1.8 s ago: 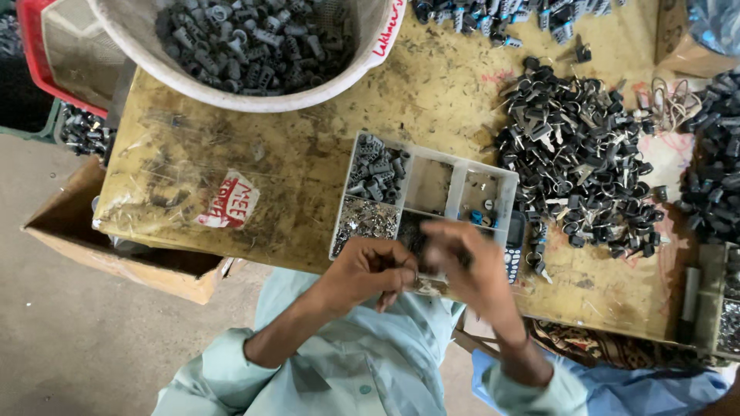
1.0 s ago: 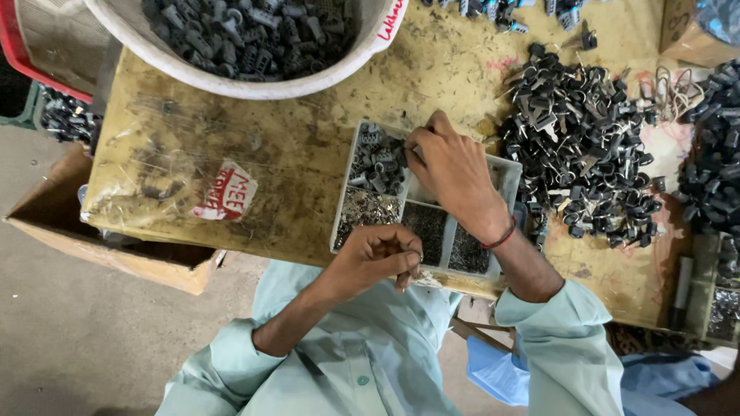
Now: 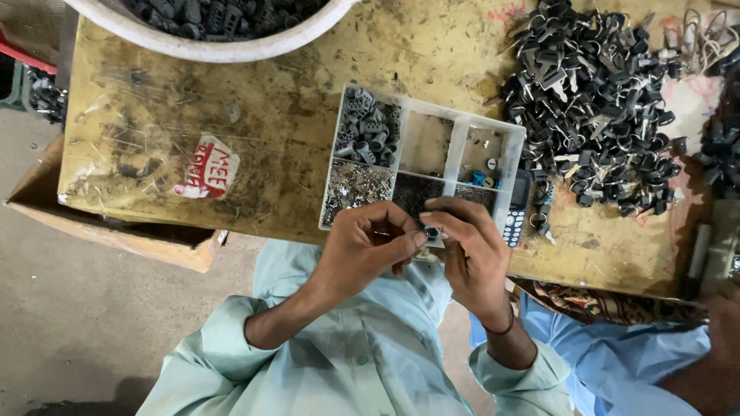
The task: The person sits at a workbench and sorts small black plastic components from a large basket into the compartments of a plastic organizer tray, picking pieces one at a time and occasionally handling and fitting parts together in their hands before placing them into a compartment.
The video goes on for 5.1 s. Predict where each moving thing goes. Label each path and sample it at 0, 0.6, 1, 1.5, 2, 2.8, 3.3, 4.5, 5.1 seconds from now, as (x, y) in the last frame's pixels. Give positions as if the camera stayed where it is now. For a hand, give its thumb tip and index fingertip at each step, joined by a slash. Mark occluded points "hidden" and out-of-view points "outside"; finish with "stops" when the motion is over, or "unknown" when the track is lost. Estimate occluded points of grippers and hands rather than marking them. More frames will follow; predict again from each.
key pair with blue-capped lock cylinder: (542, 215) (542, 215) (542, 215) (542, 215) (542, 215) (503, 240) (444, 286) hidden hidden
grey lock barrel: (432, 233) (427, 239) (420, 235) (424, 246) (418, 259) (436, 253) (428, 252) hidden hidden
blue lock cap: hidden hidden (502, 161) (432, 248) (427, 259) (447, 256) hidden hidden hidden
left hand: (418, 236)/(411, 241) (420, 247)/(420, 234) (409, 240)/(414, 233) (407, 261)/(422, 246) (415, 271)/(429, 248) (436, 259)/(448, 240) (433, 277)/(419, 272) (368, 208)/(366, 190) (353, 208)/(360, 198)
right hand: (446, 227)/(431, 214) (436, 239)/(438, 210) (506, 157)/(506, 155) (445, 252)/(439, 237) (430, 266)/(431, 236) (491, 245)/(518, 243) (433, 305)/(434, 256) (421, 216)/(424, 212) (419, 215)/(421, 207)

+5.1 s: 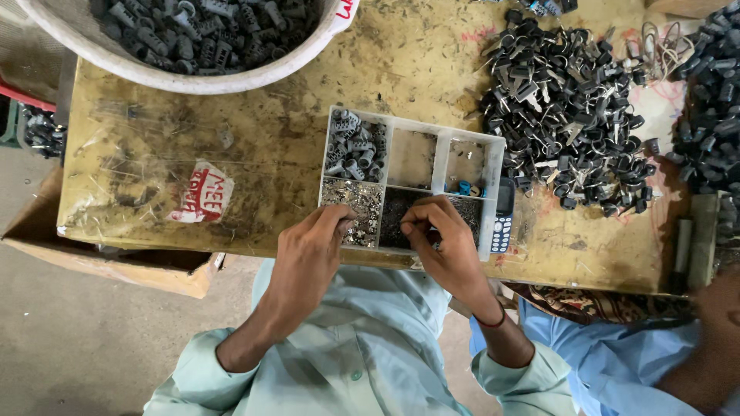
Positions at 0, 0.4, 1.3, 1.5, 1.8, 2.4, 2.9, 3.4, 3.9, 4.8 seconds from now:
tiny metal lock shutter: (353, 220) (402, 241) (398, 229) (413, 236) (405, 231) (401, 230) (414, 238) (413, 246) stops
left hand: (344, 225)/(350, 215) (391, 246)/(395, 234) (389, 233)/(395, 221) (402, 239)/(408, 228) (395, 236)/(400, 221) (394, 236)/(399, 223) (407, 243)/(409, 228) (401, 249)/(413, 235) stops
right hand: (409, 228)/(410, 220) (412, 241)/(404, 241) (431, 230)/(432, 227) (424, 239)/(416, 244) (422, 235)/(416, 239) (429, 230)/(428, 229) (426, 235)/(418, 241) (421, 246)/(412, 249) (420, 243)/(419, 242) (420, 249)/(409, 255)

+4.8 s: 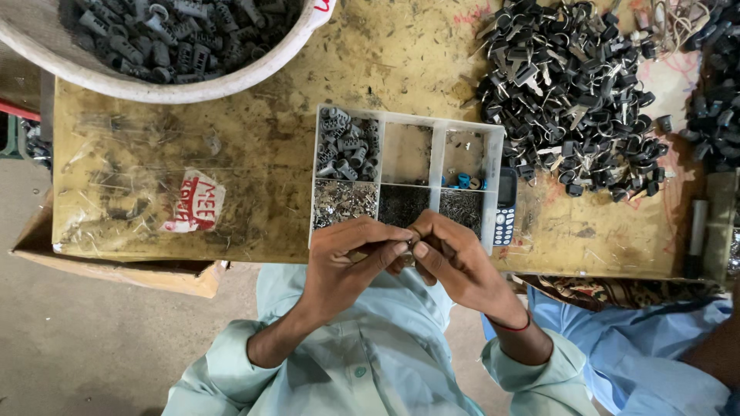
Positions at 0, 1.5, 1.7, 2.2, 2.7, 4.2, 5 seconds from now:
grey lock barrel: hidden hidden hidden hidden hidden (367, 152) (409, 248)
tiny metal lock shutter: (410, 243) (409, 248) (411, 252) (408, 264) (405, 266) (403, 248) (405, 250)
left hand: (400, 247)/(406, 234) (402, 252)/(403, 242) (403, 255)/(407, 249) (400, 262)/(404, 256) (395, 266)/(399, 263) (394, 247)/(400, 244) (402, 250)/(394, 258)
right hand: (419, 245)/(408, 251) (463, 218)/(466, 209) (418, 268)/(426, 260) (415, 277)/(420, 270) (411, 279)/(419, 270) (367, 169)/(367, 141) (427, 248)/(408, 230)

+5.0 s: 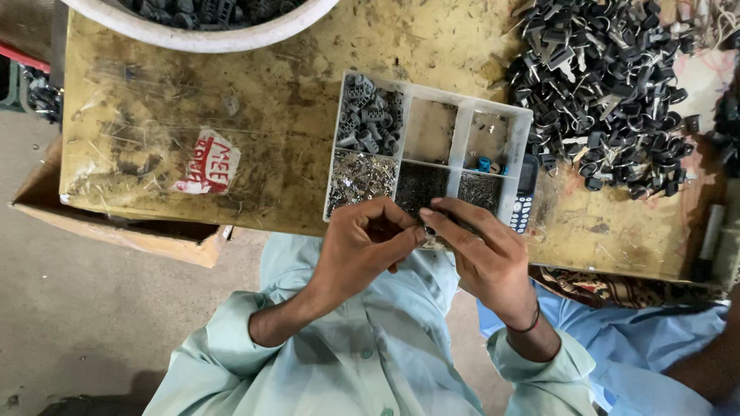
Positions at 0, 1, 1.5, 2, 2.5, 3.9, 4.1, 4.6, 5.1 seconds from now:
grey lock barrel: (427, 230) (423, 238) (435, 228) (433, 238) (423, 261) (432, 267) (434, 272) (634, 195) (566, 183)
blue lock cap: (483, 164) (483, 164) (474, 208) (445, 237) (433, 264) (440, 270) (443, 272) (629, 202) (567, 194)
pair of black-headed keys: hidden hidden hidden hidden hidden (450, 259) (450, 268) (618, 223) (567, 216)
left hand: (418, 232)/(408, 239) (412, 245)/(417, 239) (416, 242)/(430, 233) (407, 253)/(422, 246) (416, 270)/(441, 243) (430, 282)/(435, 265) (431, 285)/(436, 266) (395, 229)/(409, 196) (346, 216)/(353, 201)
right hand: (444, 232)/(428, 212) (491, 177)/(484, 166) (476, 210)/(466, 195) (455, 244)/(436, 228) (433, 265)/(430, 227) (458, 264)/(453, 230) (455, 277)/(459, 233) (568, 230)/(595, 207) (425, 215)/(418, 183)

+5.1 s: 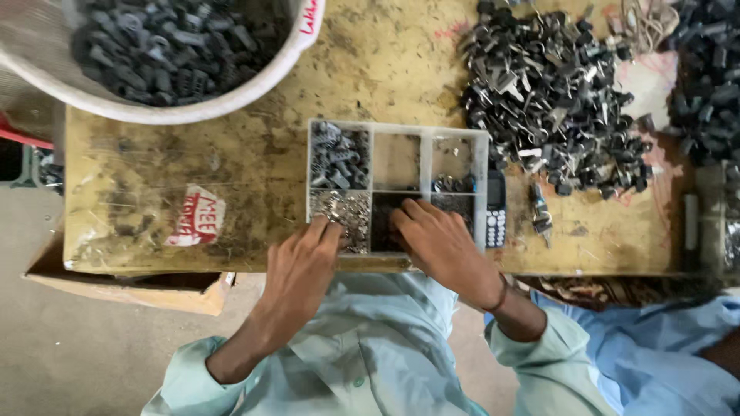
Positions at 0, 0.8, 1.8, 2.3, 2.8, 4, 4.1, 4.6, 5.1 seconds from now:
tiny metal lock shutter: hidden hidden (410, 239) (405, 243) (404, 242) (395, 258) (395, 260) (393, 264) (406, 253)
left hand: (333, 250)/(337, 234) (342, 243)/(336, 237) (399, 242)/(407, 233) (395, 246)/(401, 236) (392, 245)/(398, 237) (384, 260)/(389, 252) (384, 262)/(391, 250) (381, 269)/(386, 261) (397, 252)/(403, 250)
right hand: (405, 239)/(394, 211) (419, 229)/(413, 213) (419, 242)/(414, 246) (418, 241)/(419, 238) (417, 247)/(417, 241) (403, 266)/(408, 254) (403, 267)/(408, 252) (402, 265)/(405, 237) (458, 235)/(466, 227)

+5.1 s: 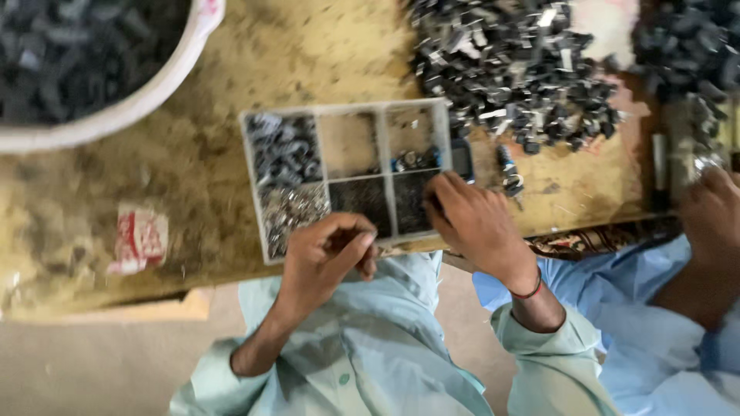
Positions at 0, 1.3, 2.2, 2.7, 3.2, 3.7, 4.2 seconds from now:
grey lock barrel: hidden hidden (331, 150) (351, 205) (380, 230) (369, 228) (383, 241)
left hand: (365, 236)/(371, 233) (368, 237)/(373, 231) (365, 236)/(371, 233) (359, 251)/(361, 247) (365, 236)/(363, 240) (362, 233)/(361, 226) (374, 249)/(376, 243)
right hand: (427, 207)/(434, 199) (387, 233)/(400, 223) (343, 161)/(339, 141) (363, 216)/(363, 204) (393, 226)/(376, 211) (389, 237)/(375, 218) (421, 148)/(426, 133)

